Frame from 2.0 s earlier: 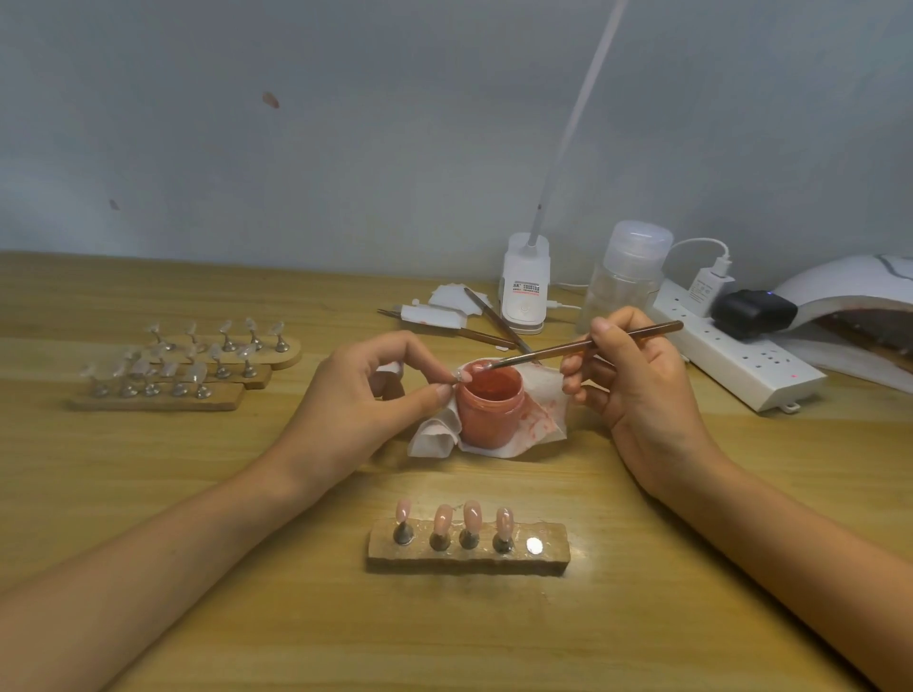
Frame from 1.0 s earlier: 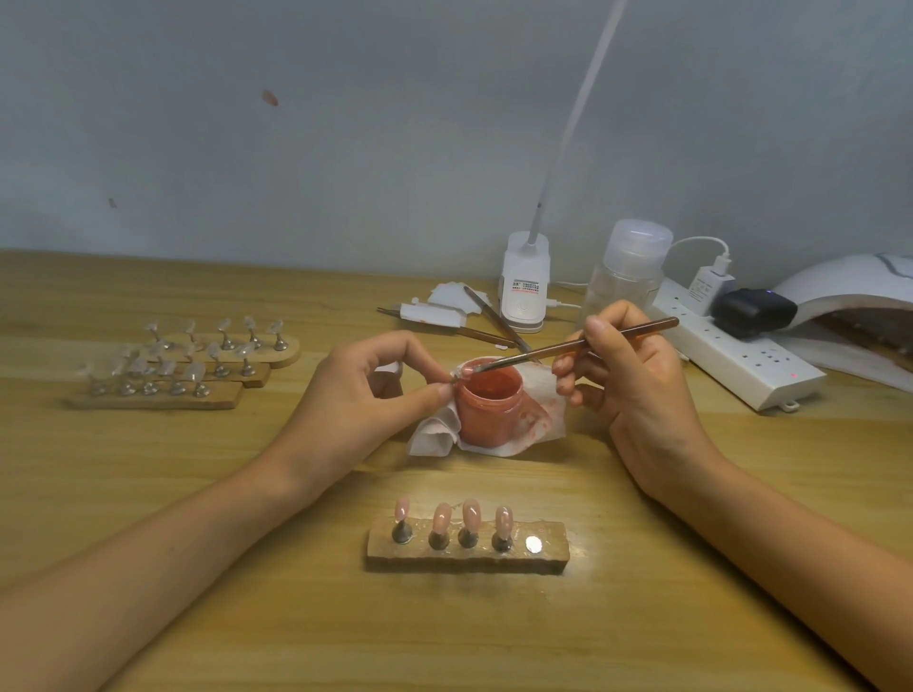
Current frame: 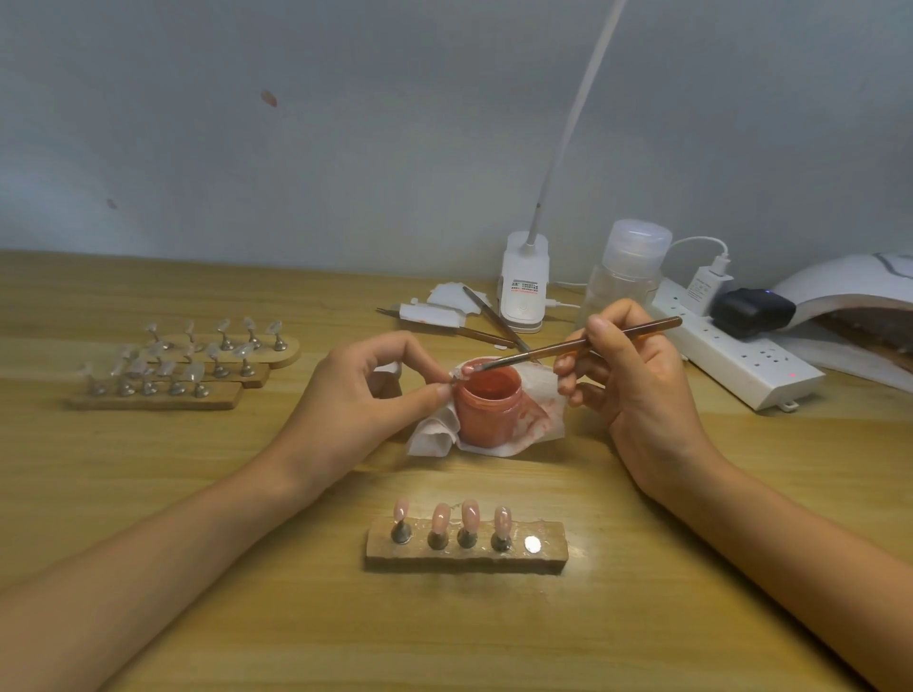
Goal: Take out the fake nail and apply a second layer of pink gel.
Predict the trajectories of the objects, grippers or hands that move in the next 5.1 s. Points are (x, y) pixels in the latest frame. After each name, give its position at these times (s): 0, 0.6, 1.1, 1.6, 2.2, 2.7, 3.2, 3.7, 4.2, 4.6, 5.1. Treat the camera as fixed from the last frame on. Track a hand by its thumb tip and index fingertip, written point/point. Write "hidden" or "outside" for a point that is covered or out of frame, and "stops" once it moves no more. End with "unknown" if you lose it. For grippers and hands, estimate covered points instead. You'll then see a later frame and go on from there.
pink fake nail on metal peg: (461, 374) (429, 348) (452, 367) (462, 378) stops
left hand: (455, 384)/(446, 380) (422, 358)/(433, 355) (454, 370)/(453, 366) (455, 387)/(452, 382) (455, 386)/(452, 384) (453, 386)/(450, 382) (452, 384)/(452, 382) (452, 384)/(449, 386) (458, 383)/(451, 392) (459, 383)/(453, 391) (452, 379)/(448, 389)

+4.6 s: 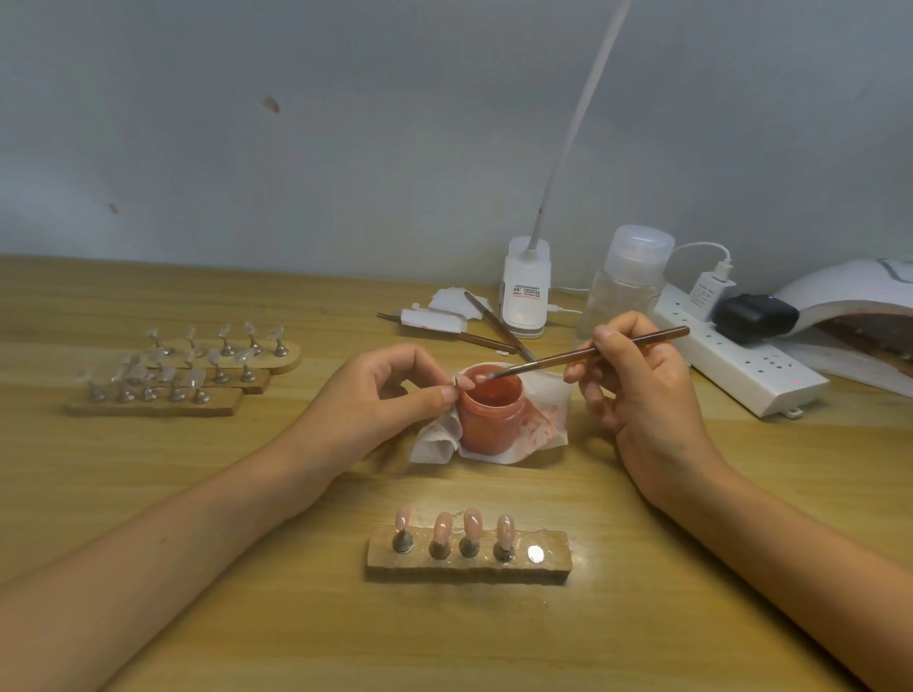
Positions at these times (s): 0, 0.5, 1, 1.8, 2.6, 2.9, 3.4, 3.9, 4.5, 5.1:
thin brown nail brush: (586, 352) (575, 353) (587, 352) (573, 352) (620, 354) (633, 338) (619, 344) (573, 355) stops
right hand: (595, 322)/(592, 341) (585, 320)/(583, 341) (594, 320)/(594, 341) (586, 320)/(582, 342) (630, 324)/(634, 344) (647, 314)/(649, 330) (632, 312)/(633, 331) (583, 318)/(583, 347) (589, 315)/(585, 343) (597, 313)/(595, 342)

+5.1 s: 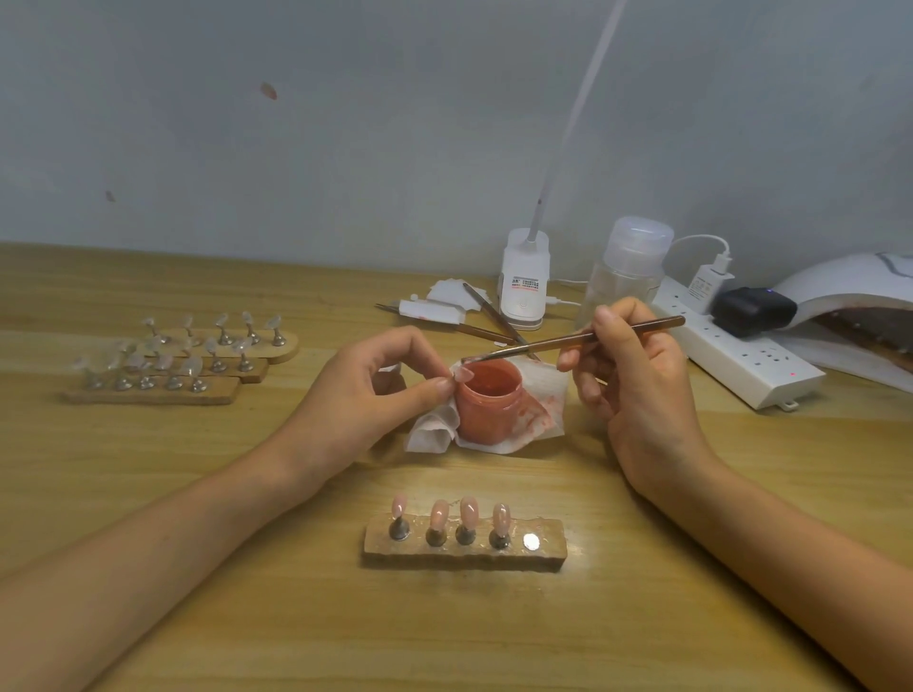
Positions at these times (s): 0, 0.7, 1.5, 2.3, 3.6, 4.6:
thin brown nail brush: (573, 340) (571, 342) (584, 349) (596, 346) (576, 345) (580, 346)

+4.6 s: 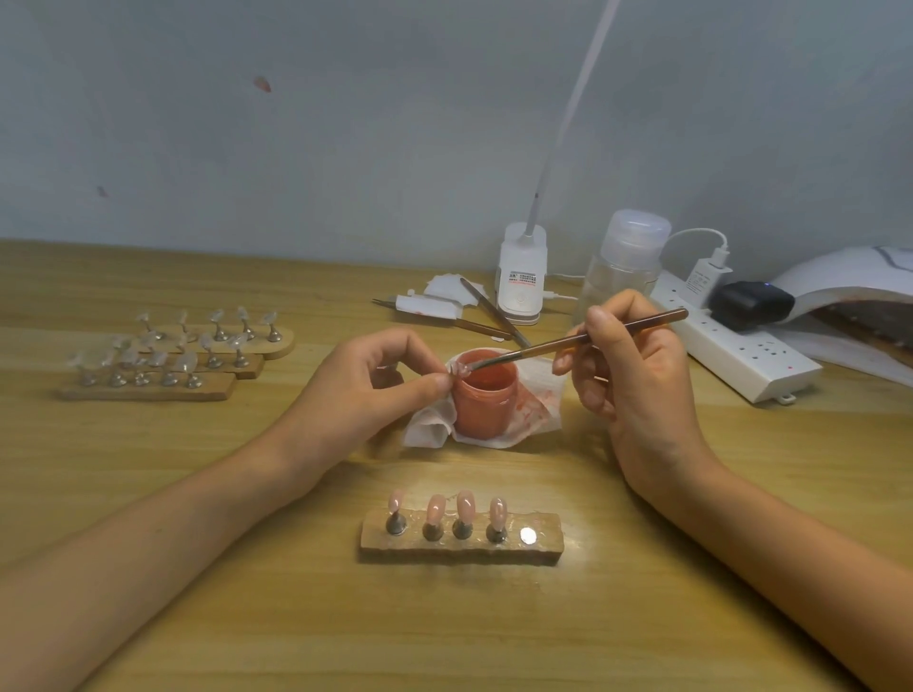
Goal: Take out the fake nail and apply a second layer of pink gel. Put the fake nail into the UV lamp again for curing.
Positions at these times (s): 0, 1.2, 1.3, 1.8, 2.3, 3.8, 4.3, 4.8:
thin brown nail brush: (576, 340) (623, 336) (637, 333) (647, 343) (679, 279) (600, 467) stops
pink fake nail on metal peg: (458, 370) (458, 373) (460, 373) (458, 374) (456, 374) (447, 382) (544, 517) (537, 516)
left hand: (455, 377)/(446, 381) (460, 383)/(447, 381) (464, 380)/(447, 378) (463, 376)/(452, 375) (459, 381)/(452, 381) (444, 383)/(424, 377) (400, 318)/(412, 370) (401, 321)/(413, 375)
right hand: (591, 301)/(586, 326) (637, 295)/(640, 321) (650, 289)/(651, 314) (646, 308)/(639, 328) (695, 247)/(673, 262) (434, 395)/(437, 381) (535, 537)/(543, 520) (527, 561)/(526, 513)

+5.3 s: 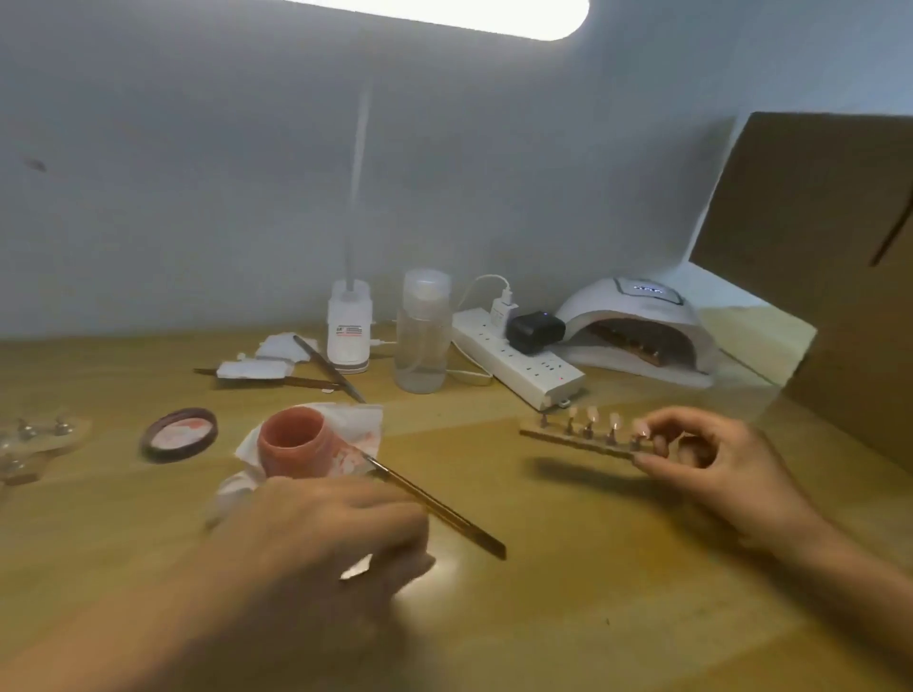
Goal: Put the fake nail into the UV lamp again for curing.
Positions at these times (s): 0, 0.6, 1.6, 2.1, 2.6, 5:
pink fake nail on metal peg: (641, 432) (676, 388) (650, 374) (650, 374) (650, 374) hidden
wooden holder with pink nails: (592, 442) (642, 389) (618, 381) (618, 381) (618, 381) (633, 338)
second wooden holder with nails: (631, 347) (631, 347) (752, 418) (772, 383) (768, 368) hidden
left hand: (425, 553)/(394, 563) (581, 429)/(558, 435) stops
right hand: (633, 465)/(629, 432) (671, 407)/(678, 387) (796, 450)/(803, 437) (761, 388)/(789, 402) (757, 393)/(732, 377) (673, 354)/(670, 363)

